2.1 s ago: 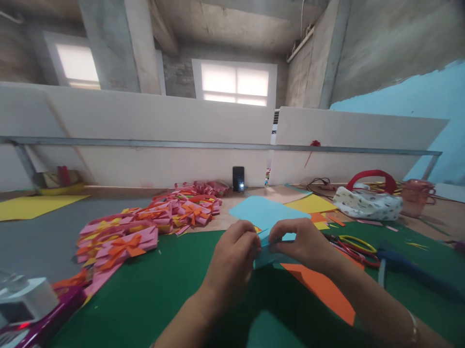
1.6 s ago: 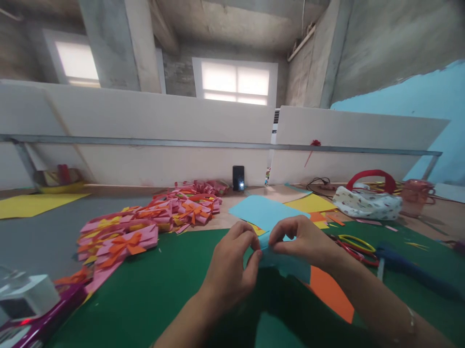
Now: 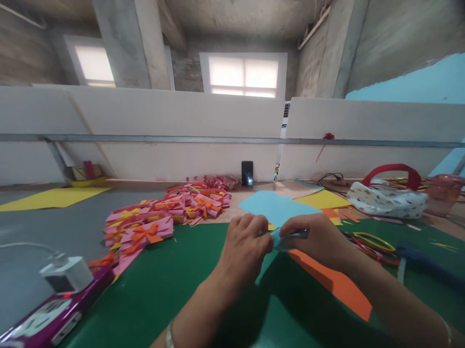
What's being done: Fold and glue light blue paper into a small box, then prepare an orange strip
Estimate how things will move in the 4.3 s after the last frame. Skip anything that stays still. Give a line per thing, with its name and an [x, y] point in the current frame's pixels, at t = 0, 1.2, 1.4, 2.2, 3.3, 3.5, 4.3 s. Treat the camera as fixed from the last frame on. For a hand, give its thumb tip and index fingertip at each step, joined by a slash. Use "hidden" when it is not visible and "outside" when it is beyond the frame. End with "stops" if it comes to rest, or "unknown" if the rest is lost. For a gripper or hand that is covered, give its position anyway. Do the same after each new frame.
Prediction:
light blue folded paper box: [276, 244] [282, 245] [286, 250] [285, 231] [289, 244] stops
left hand: [269, 243]/[270, 251] [268, 238]/[270, 229] [272, 242]/[274, 234] [266, 228]/[271, 225] [274, 232]/[280, 233] [269, 231]/[267, 214] [265, 230]/[266, 226]
right hand: [284, 243]/[280, 243] [277, 230]/[276, 230] [279, 231]/[277, 233] [291, 214]/[291, 223] [281, 235]/[286, 250] [280, 234]/[278, 249] [290, 229]/[310, 251]

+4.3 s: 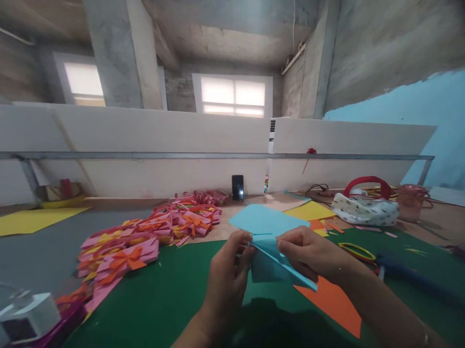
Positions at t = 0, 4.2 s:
light blue folded paper box: [273, 260] [288, 275]
dark blue glue gun: [407, 274] [356, 319]
left hand: [252, 248]/[253, 243] [264, 267]/[272, 260]
right hand: [275, 246]/[295, 266] [347, 336]/[374, 342]

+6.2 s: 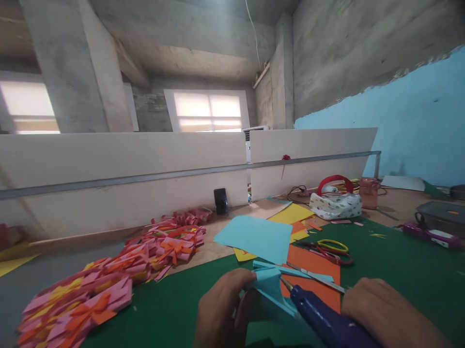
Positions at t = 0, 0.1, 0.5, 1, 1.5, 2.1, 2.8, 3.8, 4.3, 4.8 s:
dark blue glue gun: hidden hidden [325, 323] [329, 323] [364, 258] [377, 266] stops
left hand: [247, 290]/[254, 281] [247, 290]/[254, 281] [248, 290]/[255, 281] [247, 290]/[253, 283] [242, 283]/[246, 276] [244, 286]/[253, 280] [248, 289]/[258, 287] [252, 293]/[264, 290] [260, 294]/[260, 302] [259, 296]/[260, 279]

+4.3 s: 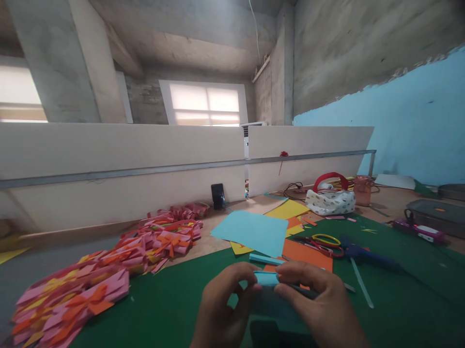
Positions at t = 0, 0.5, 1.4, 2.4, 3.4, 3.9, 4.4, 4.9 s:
light blue folded paper box: [270, 291] [271, 291] [273, 287] [269, 306] [247, 321] [252, 304] [250, 290] [249, 291]
left hand: [257, 285]/[256, 292] [255, 286]/[257, 270] [253, 272]/[252, 258] [256, 279]/[255, 246] unknown
right hand: [277, 285]/[275, 275] [279, 294]/[272, 258] [286, 277]/[273, 253] [283, 316]/[258, 287] [260, 319]/[262, 335] [274, 324]/[272, 336] [267, 328]/[265, 331] [266, 319]/[268, 323]

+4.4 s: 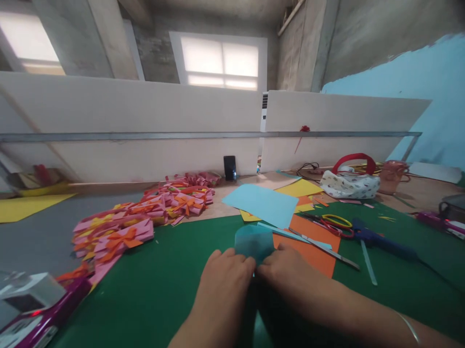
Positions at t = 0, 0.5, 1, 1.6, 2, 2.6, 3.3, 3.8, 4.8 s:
light blue folded paper box: [255, 251] [254, 252] [255, 252] [256, 257] [256, 254] [249, 248] [231, 224] [230, 224] [237, 237]
left hand: [243, 271]/[247, 285] [235, 277]/[242, 290] [236, 276]/[240, 292] [241, 281]/[251, 295] [234, 279]/[245, 288] [228, 226]/[229, 242] [230, 227]/[232, 232] [228, 224]/[232, 231] [243, 242]/[240, 242]
right hand: [268, 282]/[265, 283] [268, 275]/[269, 278] [268, 273]/[271, 277] [280, 278]/[273, 284] [275, 279]/[269, 280] [278, 257]/[275, 264] [257, 206]/[254, 206] [248, 218]/[246, 225] [249, 244]/[243, 244]

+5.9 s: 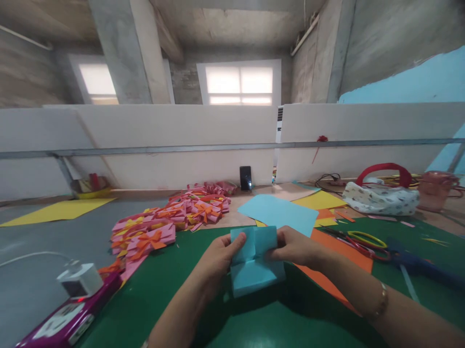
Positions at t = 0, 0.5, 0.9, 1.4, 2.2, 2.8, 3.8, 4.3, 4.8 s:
light blue folded paper box: [256, 260] [272, 282] [275, 291] [281, 293] [278, 290] [276, 292] [277, 291] [276, 290] [267, 251]
left hand: [252, 235]/[252, 247] [267, 252]/[270, 265] [265, 254]/[264, 262] [269, 260]/[270, 271] [268, 248]/[259, 270] [266, 251]/[266, 265] [266, 253]/[262, 263] [264, 256]/[264, 268] [252, 239]/[248, 242]
right hand: [267, 260]/[265, 262] [263, 245]/[261, 242] [266, 247]/[259, 250] [269, 250]/[258, 246] [271, 248]/[259, 251] [265, 248]/[259, 254] [264, 248]/[262, 254] [264, 253]/[263, 257] [270, 224]/[269, 216]

